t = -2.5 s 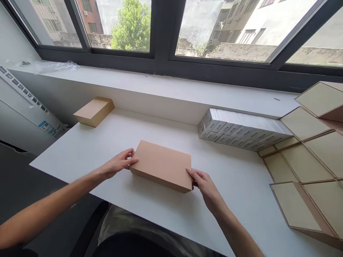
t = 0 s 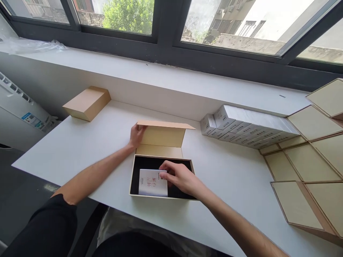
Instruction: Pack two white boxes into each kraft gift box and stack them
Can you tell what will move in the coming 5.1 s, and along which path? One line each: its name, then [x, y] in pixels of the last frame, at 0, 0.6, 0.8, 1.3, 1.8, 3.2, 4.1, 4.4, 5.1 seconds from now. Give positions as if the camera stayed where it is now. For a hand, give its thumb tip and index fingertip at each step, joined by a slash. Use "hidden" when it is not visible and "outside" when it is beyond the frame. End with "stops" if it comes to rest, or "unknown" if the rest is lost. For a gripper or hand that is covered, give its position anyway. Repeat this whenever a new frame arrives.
small white box: [153, 183] [145, 182] [145, 182] [145, 182] hidden hidden hidden hidden hidden
small white box: [208, 125] [208, 125] [208, 123] [200, 125] [146, 182] stops
small white box: [221, 118] [221, 118] [221, 118] [221, 118] [221, 118] [233, 115] [174, 187] [177, 186] [177, 186]
right hand: [160, 172]/[160, 173] [209, 125]/[210, 119] [200, 130]/[204, 124] [207, 123]/[208, 119] [155, 170]/[152, 169] [239, 109]/[242, 100] [174, 179]/[168, 178] [213, 130]/[215, 120] [219, 138]/[218, 130]

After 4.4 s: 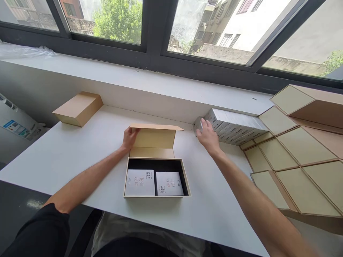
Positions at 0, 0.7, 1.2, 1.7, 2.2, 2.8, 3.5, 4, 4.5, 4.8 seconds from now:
kraft gift box: [156, 172] [152, 165] [153, 173] [150, 172] [151, 178] hidden [146, 154] [126, 127] [103, 97] [103, 97]
small white box: [199, 126] [196, 133] [163, 182] [163, 181] [164, 182] [172, 184] hidden hidden hidden hidden
left hand: [140, 127]/[136, 132] [140, 127]/[136, 131] [140, 126]/[134, 132] [139, 126]/[135, 130] [139, 126]/[135, 131] [129, 124]/[136, 138] [128, 168]/[137, 141] unknown
right hand: [198, 130]/[200, 121] [202, 136]/[201, 130] [167, 180]/[160, 177] [153, 187]/[158, 187] [152, 188]/[153, 187] [202, 176]/[199, 182] [199, 168]/[196, 174] [196, 168]/[194, 174] [193, 168]/[194, 177] [196, 182]/[193, 187]

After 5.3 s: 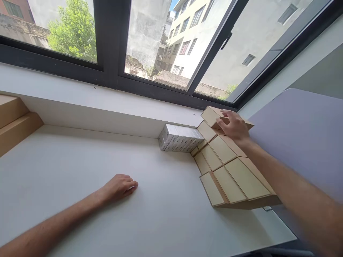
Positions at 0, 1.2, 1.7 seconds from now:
kraft gift box: [222, 120] [235, 123] [162, 127]
left hand: [134, 187]/[135, 190] [228, 123]/[217, 118] [135, 134]/[131, 122]

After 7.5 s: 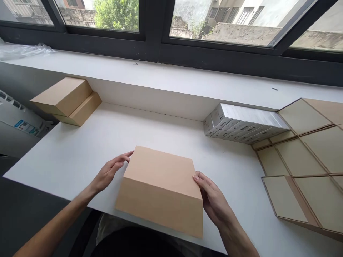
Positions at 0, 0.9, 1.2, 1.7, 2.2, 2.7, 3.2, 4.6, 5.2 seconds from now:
kraft gift box: [161, 187] [164, 169] [164, 169] [164, 167] [162, 170] stops
small white box: [219, 116] [220, 116] [228, 110] [148, 178] [144, 180] stops
small white box: [209, 126] [209, 126] [209, 126] [209, 126] [209, 126] [208, 124] [216, 137] [166, 189] [166, 189]
left hand: [125, 162]/[131, 160] [150, 124]/[146, 128] [148, 122]/[148, 124] stops
right hand: [193, 175]/[196, 186] [220, 115]/[231, 116] [237, 108]/[244, 108] [156, 170]/[153, 169] [219, 125]/[217, 127] [207, 126]/[211, 124] [225, 138]/[224, 130] [227, 115]/[239, 115] [234, 109]/[236, 105]

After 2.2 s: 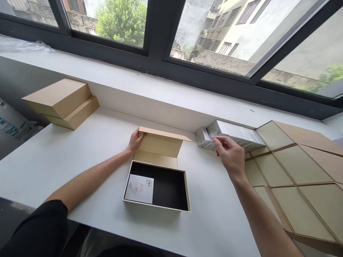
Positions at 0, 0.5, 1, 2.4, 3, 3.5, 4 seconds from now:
small white box: [203, 137] [200, 136] [210, 150] [169, 200] stops
small white box: [215, 129] [215, 129] [215, 129] [215, 134] [214, 127] [139, 190] [140, 191]
right hand: [213, 139]/[210, 141] [200, 139]/[203, 137] [218, 152]/[217, 144] [217, 130]/[226, 131] [224, 126]/[225, 123] [148, 184]/[149, 182] [213, 137]/[209, 135]

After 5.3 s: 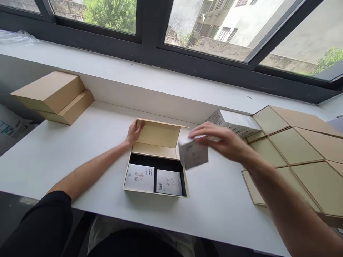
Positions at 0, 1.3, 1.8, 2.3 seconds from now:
kraft gift box: [155, 170] [161, 183] [128, 137] [51, 70]
left hand: [144, 122]/[143, 124] [144, 187]/[147, 183] [118, 150]/[124, 123] [58, 72]/[38, 58]
right hand: [193, 139]/[186, 138] [214, 172]/[209, 169] [204, 172]/[199, 171] [202, 171]/[199, 171]

